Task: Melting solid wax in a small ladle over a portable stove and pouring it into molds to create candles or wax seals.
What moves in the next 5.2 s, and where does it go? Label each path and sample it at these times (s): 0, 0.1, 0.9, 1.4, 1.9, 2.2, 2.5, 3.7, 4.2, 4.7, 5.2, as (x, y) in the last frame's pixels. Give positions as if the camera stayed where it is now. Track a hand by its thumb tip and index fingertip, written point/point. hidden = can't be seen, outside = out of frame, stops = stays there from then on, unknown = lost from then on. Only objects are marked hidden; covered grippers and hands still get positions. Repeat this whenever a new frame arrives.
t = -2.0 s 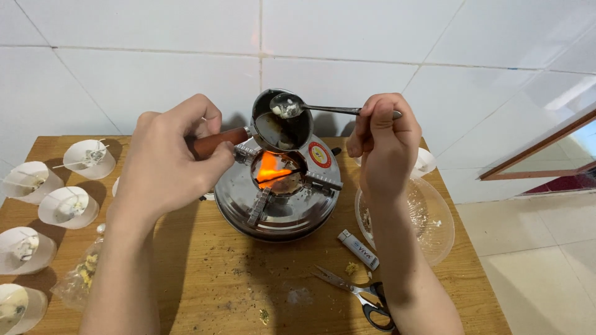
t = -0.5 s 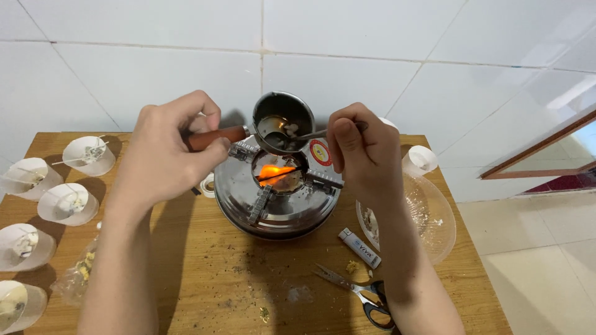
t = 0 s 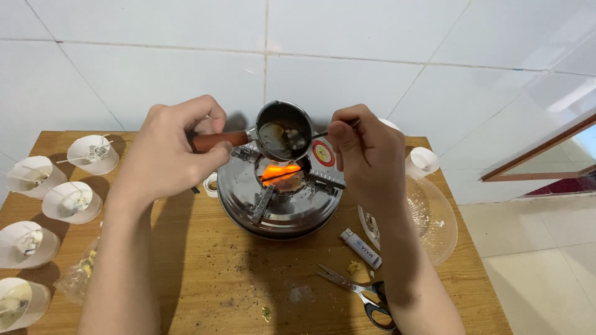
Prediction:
small metal ladle with wooden handle: (276, 131) (278, 133) (285, 143) (287, 142) (288, 144) (288, 146) (291, 146) (287, 141) (284, 135) (286, 136) (283, 131)
small metal spoon: (321, 133) (317, 128) (314, 138) (315, 126) (316, 126) (328, 147) (314, 135) (327, 140) (323, 123) (339, 118) (332, 131)
left hand: (219, 148)/(210, 144) (221, 152)/(216, 144) (226, 156)/(220, 152) (226, 158)/(217, 154) (227, 158)/(220, 153) (232, 158)/(221, 158) (230, 159)/(224, 154) (232, 158)/(225, 152) (229, 153)/(220, 148) (230, 155)/(222, 150) (227, 150)/(221, 147)
right hand: (335, 120)/(334, 135) (330, 121)/(327, 132) (338, 118)/(325, 133) (337, 118)/(326, 129) (338, 117)/(327, 131) (342, 125)/(333, 144) (334, 126)/(323, 139) (343, 120)/(339, 143) (377, 99)/(362, 117) (405, 102)/(375, 119) (368, 101)/(352, 124)

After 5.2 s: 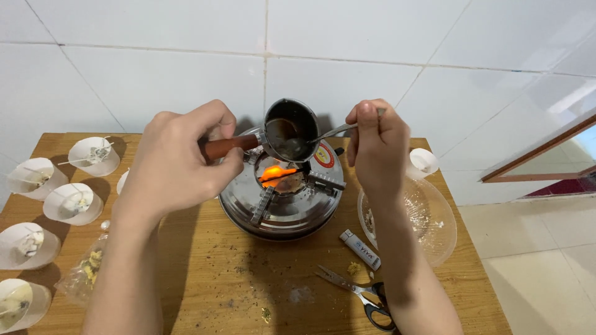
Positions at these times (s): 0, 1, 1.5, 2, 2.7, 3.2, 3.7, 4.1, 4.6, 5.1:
small metal spoon: (332, 132) (338, 117) (326, 135) (338, 115) (329, 133) (340, 116) (326, 138) (325, 141) (325, 142) (328, 136)
right hand: (367, 103)/(351, 126) (400, 104)/(374, 118) (358, 104)/(345, 123) (398, 93)/(377, 111) (364, 102)/(350, 123) (407, 96)/(378, 116) (352, 116)/(342, 137) (348, 120)/(339, 142) (349, 123)/(340, 145) (352, 115)/(343, 135)

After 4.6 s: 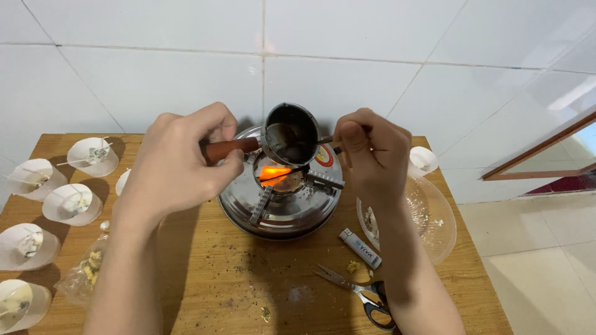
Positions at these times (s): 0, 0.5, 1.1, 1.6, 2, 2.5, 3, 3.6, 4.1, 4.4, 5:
small metal spoon: (323, 140) (326, 135) (320, 122) (320, 127) (321, 121) (317, 123) (320, 123) (320, 124) (325, 123) (333, 133) (342, 116)
right hand: (347, 121)/(338, 144) (350, 114)/(341, 134) (350, 111)/(336, 123) (345, 113)/(331, 127) (346, 112)/(336, 121) (338, 115)/(328, 125) (341, 115)/(332, 125) (341, 113)/(333, 125) (348, 115)/(341, 129) (364, 102)/(354, 125) (394, 95)/(376, 111)

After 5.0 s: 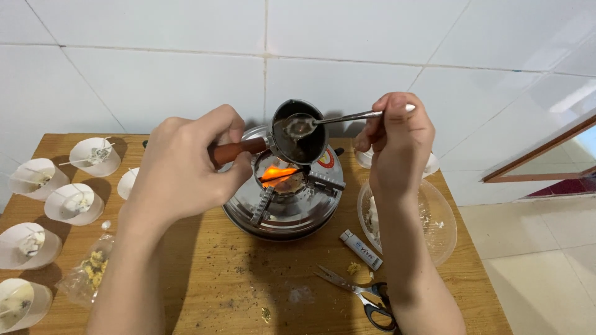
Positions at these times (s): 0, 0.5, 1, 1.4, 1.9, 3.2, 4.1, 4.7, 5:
small metal spoon: (345, 117) (336, 119) (337, 125) (339, 126) (322, 130) (325, 136) (357, 117) (327, 132) (315, 121)
right hand: (396, 97)/(378, 113) (368, 106)/(353, 119) (365, 111)/(350, 123) (368, 110)/(356, 127) (362, 108)/(349, 121) (360, 108)/(349, 123) (424, 115)/(398, 127) (337, 110)/(336, 132) (332, 109)/(320, 130)

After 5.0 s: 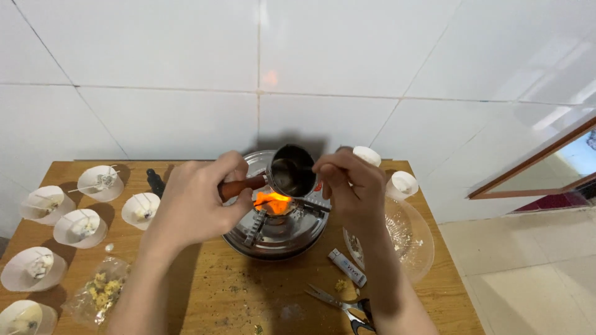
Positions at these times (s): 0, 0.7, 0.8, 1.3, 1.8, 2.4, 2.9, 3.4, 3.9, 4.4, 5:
small metal ladle with wooden handle: (285, 173) (285, 174) (284, 172) (285, 167) (236, 222) (180, 260) (192, 257) stops
small metal spoon: (310, 168) (319, 179) (324, 174) (324, 177) (259, 239) (188, 278) (198, 275) stops
small translucent cup with wick: (366, 157) (366, 157) (366, 157) (366, 157) (366, 157) (366, 157) (366, 157) (377, 164) (378, 158) (360, 262) (293, 315)
left hand: (242, 195)/(242, 186) (244, 190)/(242, 184) (244, 191)/(241, 183) (240, 199)/(237, 193) (206, 279)/(199, 289) (182, 310)/(172, 309) (193, 310)/(182, 304) (186, 308)/(171, 309) (188, 307)/(172, 308) outside outside/(269, 300)
right hand: (325, 159)/(315, 174) (335, 162)/(327, 182) (350, 158)/(339, 174) (356, 162)/(344, 188) (306, 278)/(281, 228) (411, 188)/(407, 155) (483, 164)/(485, 154) (402, 166)/(388, 154) (374, 174)/(374, 158) (363, 291)/(370, 294) (306, 324)/(305, 317)

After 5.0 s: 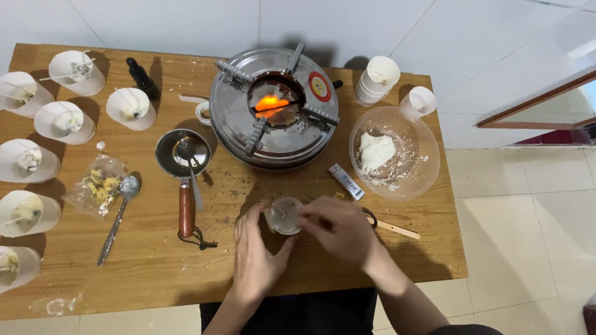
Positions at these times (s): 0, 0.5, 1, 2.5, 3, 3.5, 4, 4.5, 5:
right hand: (297, 224)/(297, 218) (289, 214)/(284, 209) (282, 219)/(279, 214) (285, 217)/(284, 217) (280, 215)/(277, 210) (286, 225)/(280, 224) (280, 226)/(279, 198) (284, 221)/(277, 215) (285, 221)/(283, 217)

